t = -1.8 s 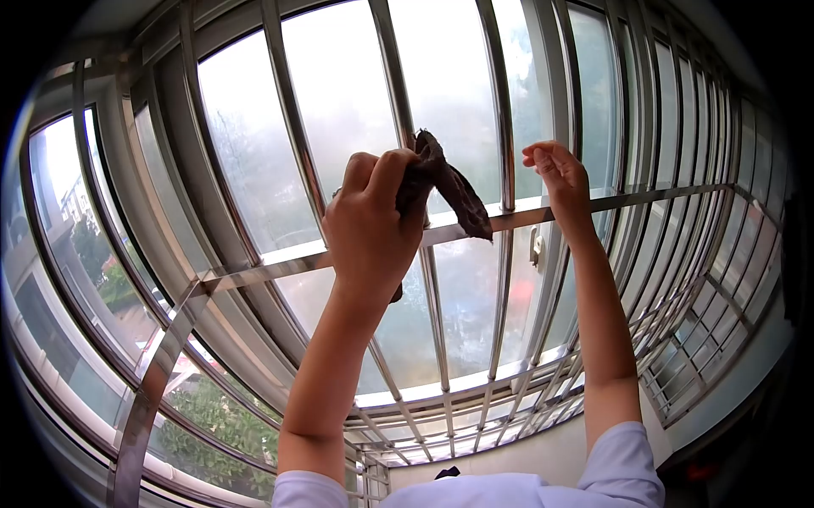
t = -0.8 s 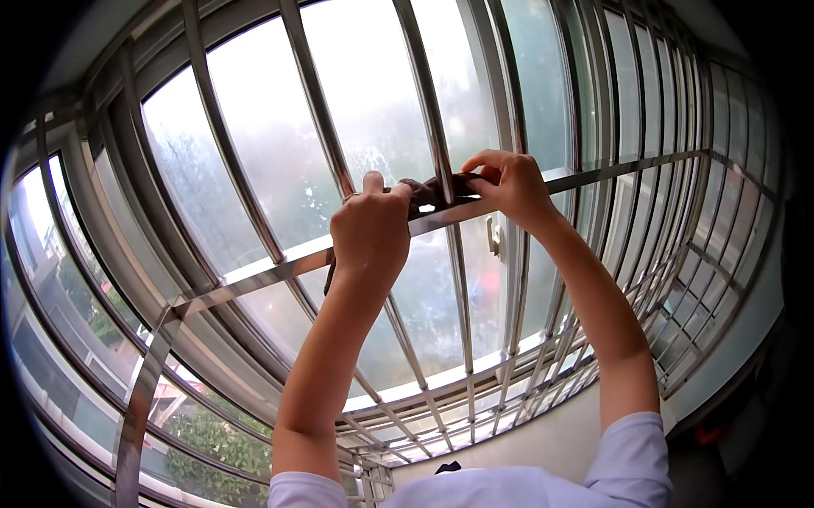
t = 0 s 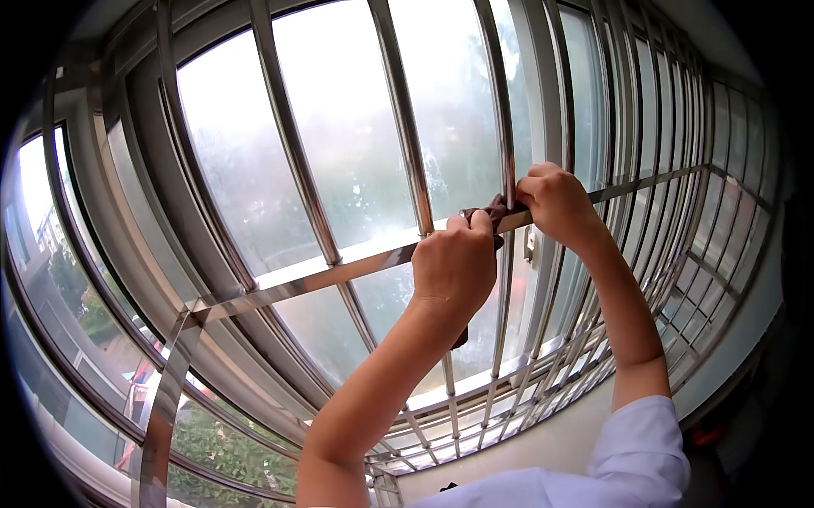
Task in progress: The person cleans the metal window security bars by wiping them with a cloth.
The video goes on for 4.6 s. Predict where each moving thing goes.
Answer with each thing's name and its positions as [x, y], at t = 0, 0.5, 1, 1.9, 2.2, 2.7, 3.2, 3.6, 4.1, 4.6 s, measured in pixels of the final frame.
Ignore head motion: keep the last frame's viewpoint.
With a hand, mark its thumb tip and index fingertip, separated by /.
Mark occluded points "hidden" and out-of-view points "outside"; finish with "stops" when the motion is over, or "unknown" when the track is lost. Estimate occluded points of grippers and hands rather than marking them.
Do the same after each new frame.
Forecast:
dark brown cloth: [492, 213] [499, 217] [487, 219] [562, 196] [546, 198] [558, 209] [566, 211] [574, 216] [572, 219] [591, 199]
left hand: [479, 240]/[467, 237] [487, 242]/[476, 241] [476, 238]/[461, 244] [550, 152]/[550, 152] [545, 158]/[541, 151] [567, 217]/[560, 183] [562, 205]/[561, 205] [562, 204]/[561, 197] [575, 210]/[570, 202] [584, 197]/[585, 199]
right hand: [524, 193]/[525, 196] [533, 198]/[533, 204] [531, 193]/[529, 188] [562, 163]/[547, 149] [561, 166]/[553, 167] [580, 181]/[569, 177] [597, 191]/[599, 192] [603, 201]/[606, 202] [585, 186]/[587, 183] [618, 157]/[611, 150]

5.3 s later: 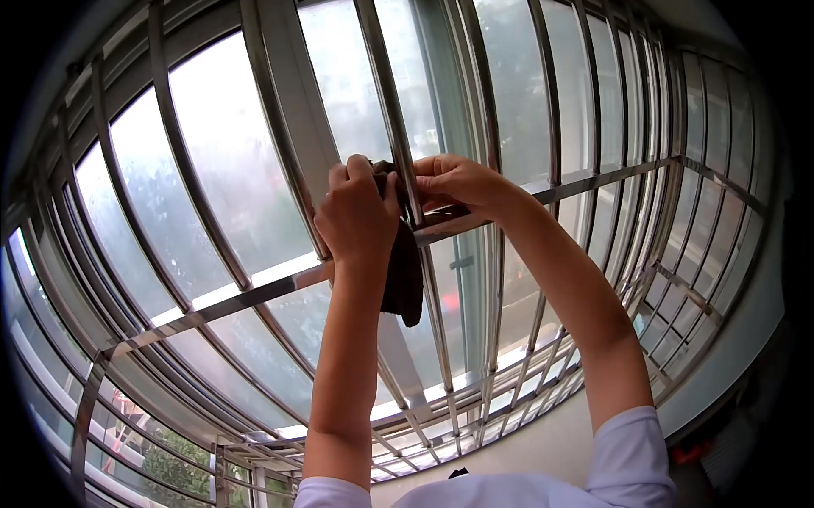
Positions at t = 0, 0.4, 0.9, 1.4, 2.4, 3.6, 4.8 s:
dark brown cloth: [402, 254] [396, 220] [397, 237] [391, 263] [478, 209] [495, 247] [556, 221]
left hand: [387, 175]/[361, 174] [386, 239]/[387, 220] [384, 244]/[385, 231] [385, 240]/[383, 228] [455, 138]/[451, 131] [488, 227]/[476, 221] [530, 178]/[544, 164]
right hand: [406, 188]/[397, 197] [446, 207]/[438, 204] [453, 221]/[449, 220] [451, 212]/[446, 210] [495, 181]/[478, 171] [530, 198]/[523, 198] [571, 168]/[558, 158]

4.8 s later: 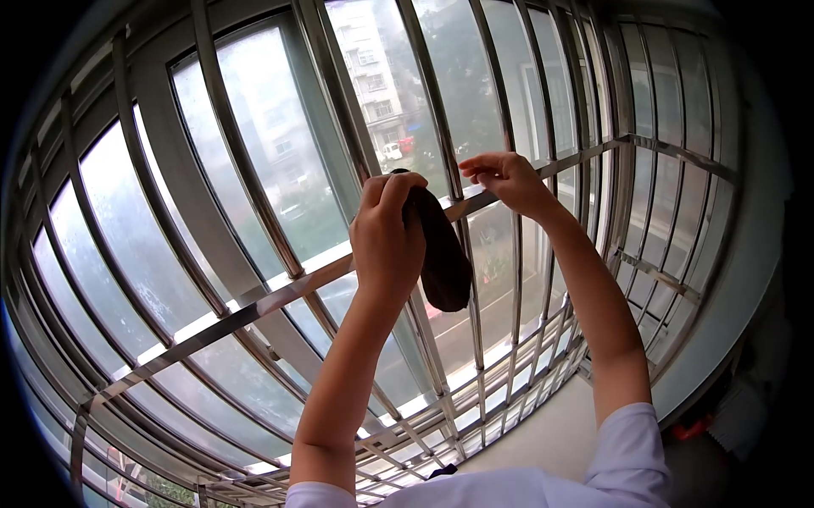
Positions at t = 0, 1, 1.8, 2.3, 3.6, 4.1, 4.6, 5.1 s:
dark brown cloth: [439, 248] [460, 246] [462, 275] [464, 275] [529, 232] [521, 216] [525, 217] [539, 199]
left hand: [401, 204]/[415, 185] [432, 197]/[442, 176] [440, 241]/[437, 237] [469, 219]/[441, 211] [520, 198]/[518, 188] [509, 187]/[505, 186] [507, 183]/[497, 175] [523, 175]/[520, 161]
right hand: [476, 175]/[460, 166] [465, 165]/[458, 160] [480, 181]/[473, 183] [482, 178]/[475, 176] [510, 161]/[505, 161] [523, 163]/[522, 162] [527, 164]/[524, 163] [548, 130]/[543, 128]

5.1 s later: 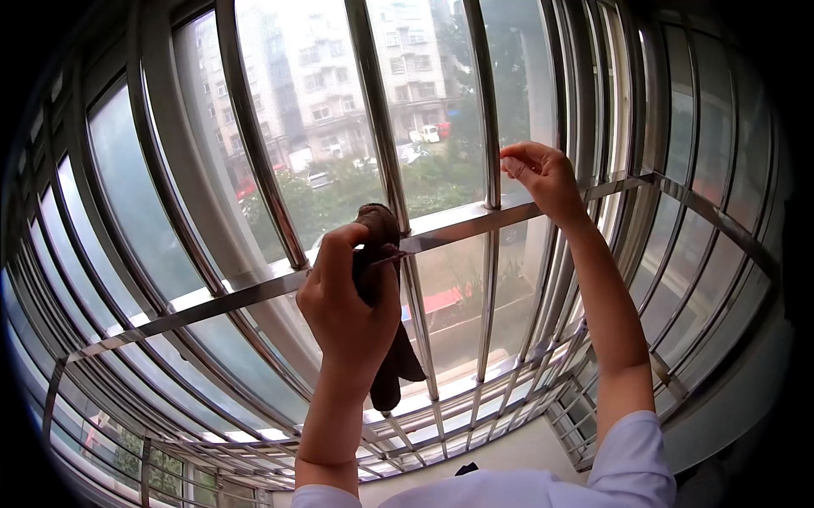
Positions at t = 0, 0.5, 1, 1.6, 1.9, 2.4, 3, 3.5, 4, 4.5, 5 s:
dark brown cloth: [388, 298] [468, 249] [488, 276] [486, 274] [490, 293] [506, 249] [536, 233] [567, 254] [565, 248] [560, 242] [605, 238]
left hand: [378, 253]/[365, 234] [468, 199]/[472, 186] [471, 242]/[478, 217] [470, 241]/[469, 226] [473, 229]/[475, 209] [504, 175]/[483, 165] [537, 181]/[532, 166] [554, 223]/[554, 215] [547, 220]/[547, 216] [542, 191]/[534, 188] [592, 178]/[585, 177]
right hand: [504, 159]/[498, 155] [485, 180]/[472, 173] [499, 190]/[493, 188] [508, 191]/[500, 190] [523, 200]/[516, 199] [586, 139]/[580, 131] [554, 168]/[544, 162] [556, 175]/[555, 174] [563, 175]/[561, 176] [578, 160]/[575, 156] [604, 161]/[594, 151]

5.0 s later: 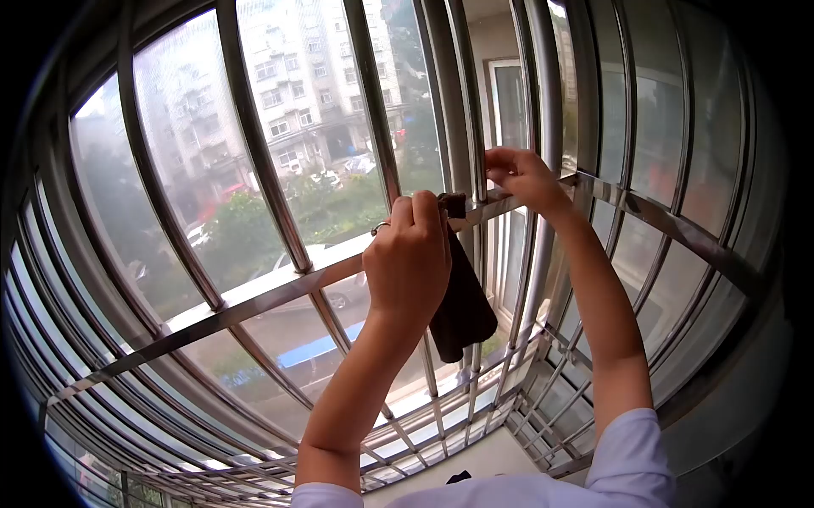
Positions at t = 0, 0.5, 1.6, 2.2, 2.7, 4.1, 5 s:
dark brown cloth: [460, 290] [479, 248] [482, 269] [516, 238] [534, 213] [520, 239] [538, 233]
left hand: [440, 211]/[426, 212] [462, 178]/[451, 168] [461, 230]/[464, 234] [514, 176]/[507, 173] [519, 157]/[516, 139] [513, 184]/[513, 178] [530, 189]/[529, 183]
right hand: [490, 174]/[477, 163] [478, 168]/[472, 162] [494, 188]/[486, 186] [552, 144]/[545, 137] [531, 157]/[519, 145] [568, 187]/[565, 184] [569, 189]/[568, 187]

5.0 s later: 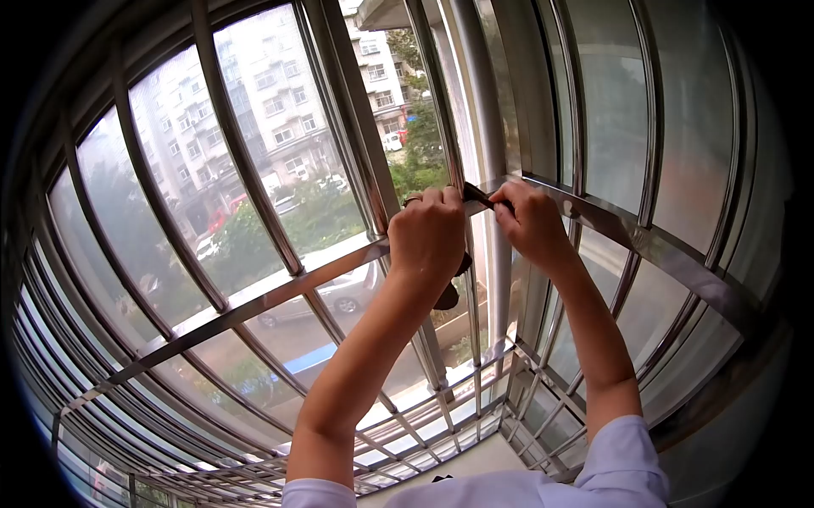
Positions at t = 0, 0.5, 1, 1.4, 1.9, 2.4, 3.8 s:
dark brown cloth: [458, 260] [445, 275] [430, 294] [445, 194] [496, 229] [539, 230] [546, 198]
left hand: [444, 211]/[443, 205] [439, 215]/[434, 206] [420, 200]/[410, 201] [483, 197]/[481, 196] [506, 178]/[508, 176] [528, 169]/[527, 166] [539, 170]/[553, 152]
right hand: [499, 205]/[498, 201] [495, 205]/[494, 201] [511, 171]/[502, 165] [601, 199]/[596, 198] [619, 222]/[616, 220] [634, 232]/[630, 231] [609, 181]/[609, 175]

